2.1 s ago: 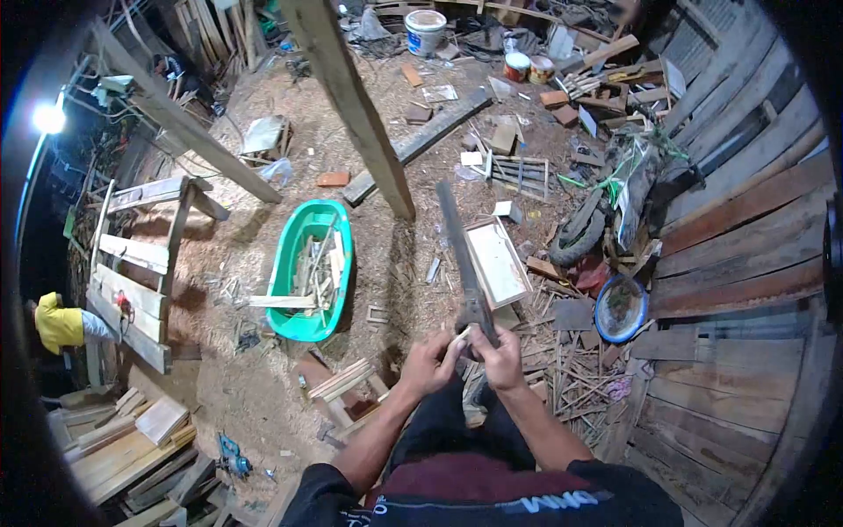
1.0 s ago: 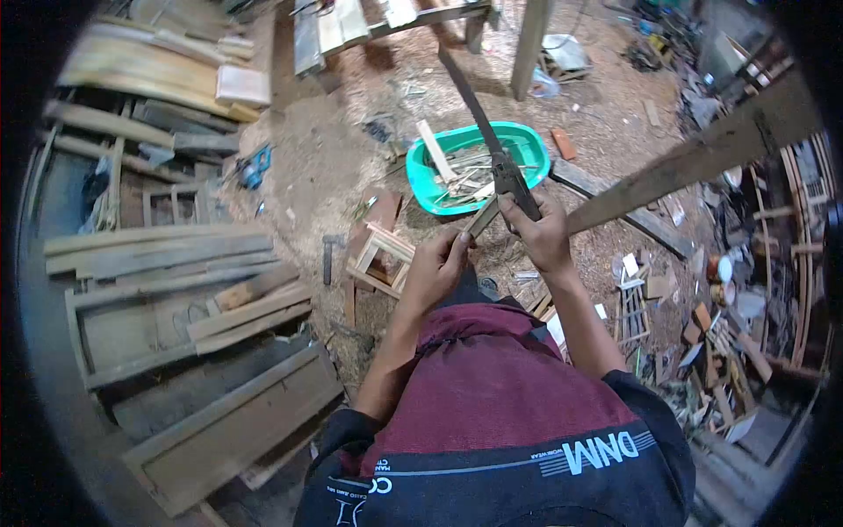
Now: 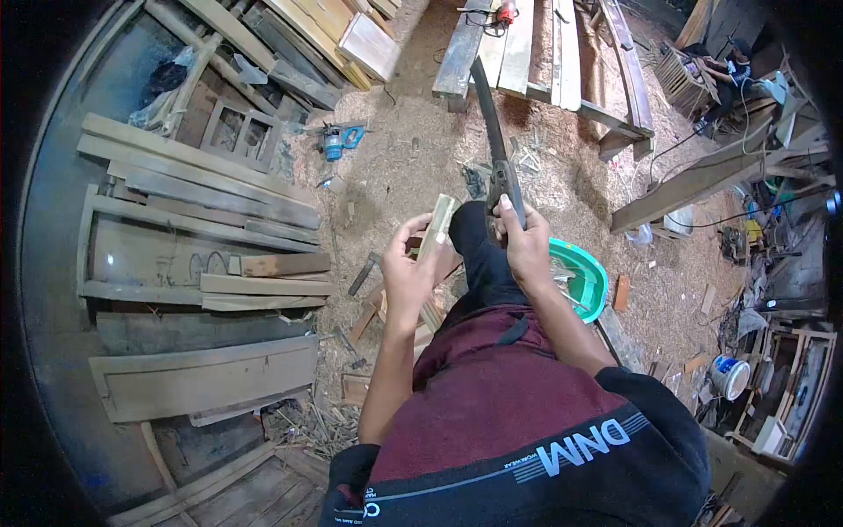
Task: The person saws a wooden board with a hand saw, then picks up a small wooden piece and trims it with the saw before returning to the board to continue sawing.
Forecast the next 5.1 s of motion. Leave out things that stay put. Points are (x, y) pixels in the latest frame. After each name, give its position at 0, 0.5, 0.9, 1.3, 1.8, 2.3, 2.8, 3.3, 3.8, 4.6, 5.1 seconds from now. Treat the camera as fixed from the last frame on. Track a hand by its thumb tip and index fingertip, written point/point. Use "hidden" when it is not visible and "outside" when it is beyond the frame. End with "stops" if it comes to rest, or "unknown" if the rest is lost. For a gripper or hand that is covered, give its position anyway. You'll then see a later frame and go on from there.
hand saw: (497, 145) (466, 50) outside outside (474, 33) (466, 92) (489, 93) (497, 92) (501, 90) stops
thin wooden strip: (435, 235) (407, 77) outside outside (450, 38) (466, 67) (477, 72) (483, 74) stops
left hand: (436, 236)/(430, 220) (411, 87)/(406, 72) outside outside (450, 40)/(461, 37) (491, 77)/(499, 74) (497, 83)/(507, 78) (514, 80)/(518, 72) (515, 80)/(518, 68) unknown
right hand: (504, 200)/(495, 215) (447, 81)/(455, 87) (462, 3)/(469, 9) (477, 2)/(480, 9) (443, 32)/(439, 38) (452, 90)/(443, 96) (470, 94)/(463, 100) (479, 92)/(470, 97) (485, 88)/(476, 93) (481, 89)/(471, 93) (488, 90)/(479, 95)

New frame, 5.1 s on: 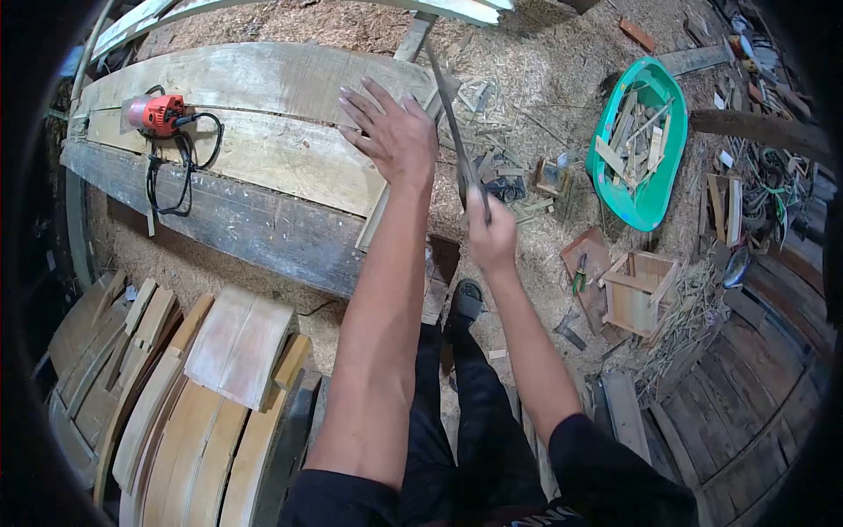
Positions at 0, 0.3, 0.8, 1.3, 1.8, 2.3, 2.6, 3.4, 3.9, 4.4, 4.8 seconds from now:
hand saw: (457, 138) (464, 151) (459, 144) (464, 161) (453, 130) (464, 163) (466, 171) (452, 118) (449, 96) (451, 92) (458, 76)
thin wooden strip: (390, 188) (389, 187) (389, 188) (389, 189) (389, 189) (390, 187) (390, 187) (386, 193) (389, 172) (390, 164) (394, 166)
right hand: (470, 195)/(467, 216) (475, 209)/(472, 231) (473, 194)/(468, 223) (477, 222)/(474, 243) (464, 188)/(466, 213) (474, 218)/(473, 242) (477, 235)/(474, 258) (464, 175)/(466, 192) (463, 143)/(464, 169) (470, 149)/(470, 177) (471, 136)/(471, 165)

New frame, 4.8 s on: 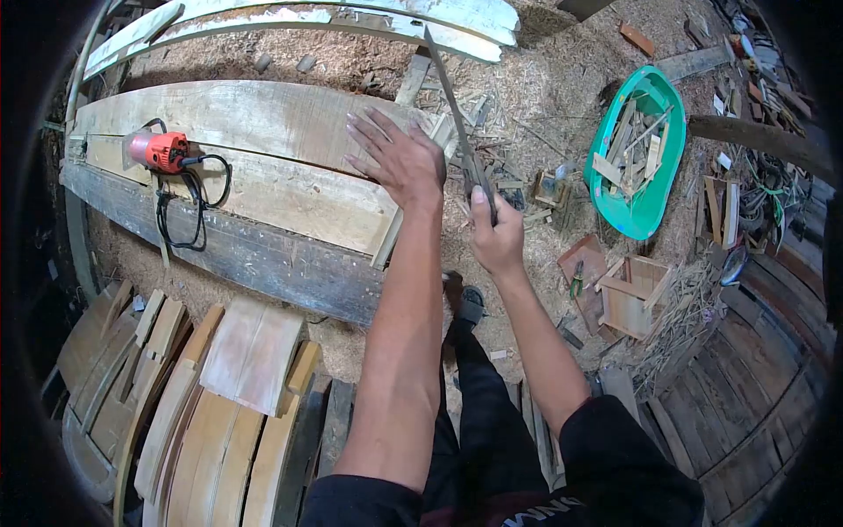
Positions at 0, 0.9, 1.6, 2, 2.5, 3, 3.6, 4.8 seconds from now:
hand saw: (461, 129) (480, 179) (469, 158) (465, 144) (464, 151) (458, 171) (455, 151) (463, 168)
thin wooden strip: (402, 213) (409, 202) (407, 200) (404, 203) (440, 140) (439, 135) (440, 133) (439, 125)
left hand: (413, 126)/(364, 109) (408, 113)/(360, 108) (407, 113)/(359, 106) (408, 114)/(360, 107) (421, 123)/(378, 101) (423, 164)/(432, 126) stops
right hand: (474, 193)/(473, 216) (487, 244)/(488, 261) (480, 221)/(480, 246) (480, 202)/(480, 226) (475, 205)/(474, 227) (464, 218)/(465, 235) (465, 206)/(464, 227) (471, 236)/(471, 258)

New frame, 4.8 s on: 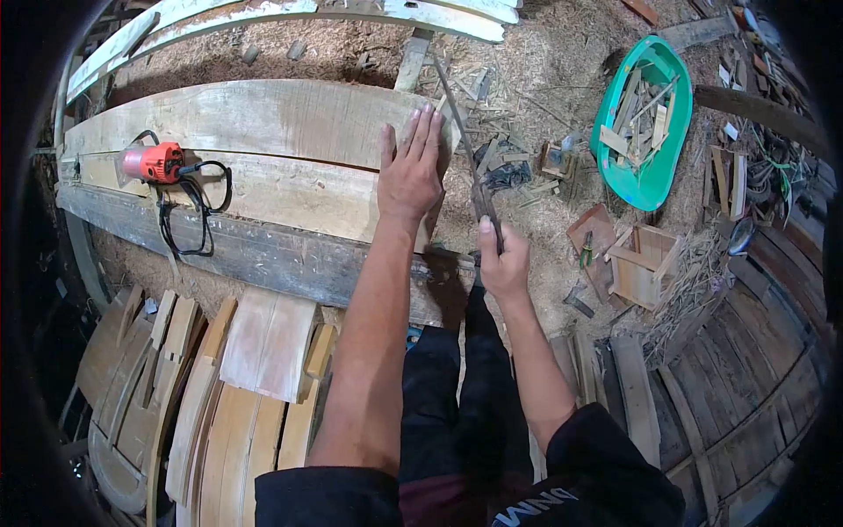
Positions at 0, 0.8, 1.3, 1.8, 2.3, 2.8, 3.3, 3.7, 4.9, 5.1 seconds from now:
hand saw: (470, 155) (471, 163) (472, 163) (466, 135) (462, 123) (469, 144) (471, 170) (465, 145) (466, 165) (465, 164)
thin wooden strip: (443, 112) (441, 111) (441, 114) (442, 113) (443, 113) (439, 111) (435, 107) (435, 106) (422, 101) (420, 102)
left hand: (429, 156)/(435, 113) (428, 155)/(436, 112) (432, 157)/(435, 114) (432, 156)/(438, 113) (433, 158)/(438, 113) (429, 154)/(434, 109) (425, 150)/(430, 110) (425, 150)/(430, 111) (420, 145)/(419, 105) (420, 145)/(416, 105)
right hand: (482, 226)/(483, 246) (488, 233)/(490, 258) (489, 231)/(490, 253) (482, 198)/(484, 221) (476, 181)/(481, 207) (486, 211)/(489, 231) (483, 224)/(485, 239) (482, 206)/(482, 219) (483, 222)/(484, 234) (485, 225)/(487, 241)

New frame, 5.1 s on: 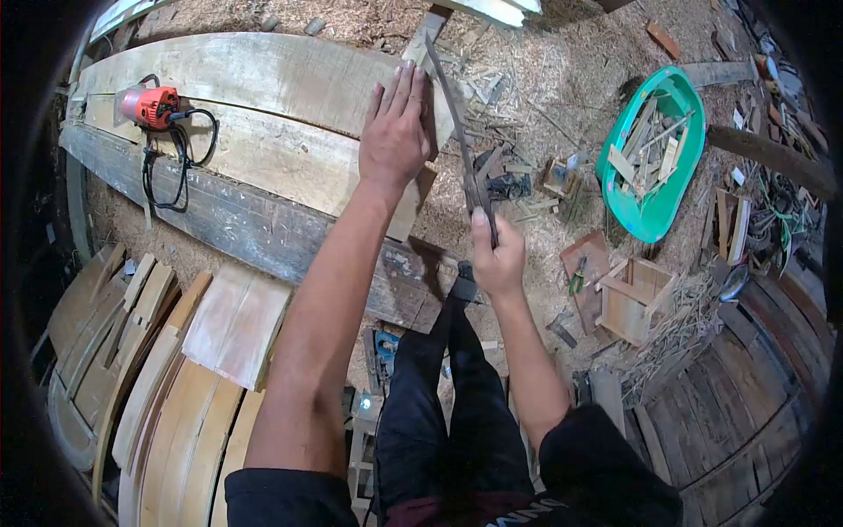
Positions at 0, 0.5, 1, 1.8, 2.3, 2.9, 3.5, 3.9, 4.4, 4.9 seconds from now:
hand saw: (462, 142) (450, 97) (459, 126) (465, 132) (508, 172) (473, 180) (472, 188) (474, 172) (477, 193) (506, 196)
thin wooden strip: (424, 71) (424, 68) (408, 55) (422, 94) (428, 112) (438, 135) (437, 137) (436, 135) stops
left hand: (417, 117)/(419, 73) (412, 116)/(416, 68) (414, 103)/(407, 58) (409, 140)/(412, 102) (418, 157)/(414, 131) (438, 152)/(428, 131) (435, 146)/(405, 110) unknown
right hand: (476, 212)/(476, 234) (468, 156)/(469, 180) (481, 189)/(482, 212) (482, 197)/(482, 224) (513, 241)/(505, 256) (487, 244)/(484, 253) (489, 253)/(489, 265) (492, 241)/(492, 257) (494, 260)/(496, 277) (515, 277)/(508, 295)

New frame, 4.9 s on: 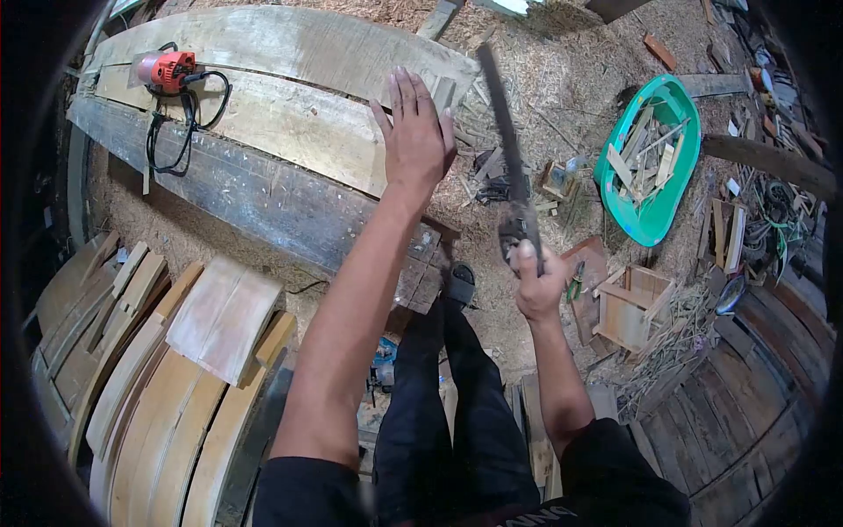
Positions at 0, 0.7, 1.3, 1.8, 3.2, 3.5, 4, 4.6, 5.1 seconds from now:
hand saw: (512, 158) hidden hidden hidden hidden hidden hidden outside (528, 164)
thin wooden strip: (443, 96) hidden hidden hidden hidden hidden hidden (194, 172) (389, 141)

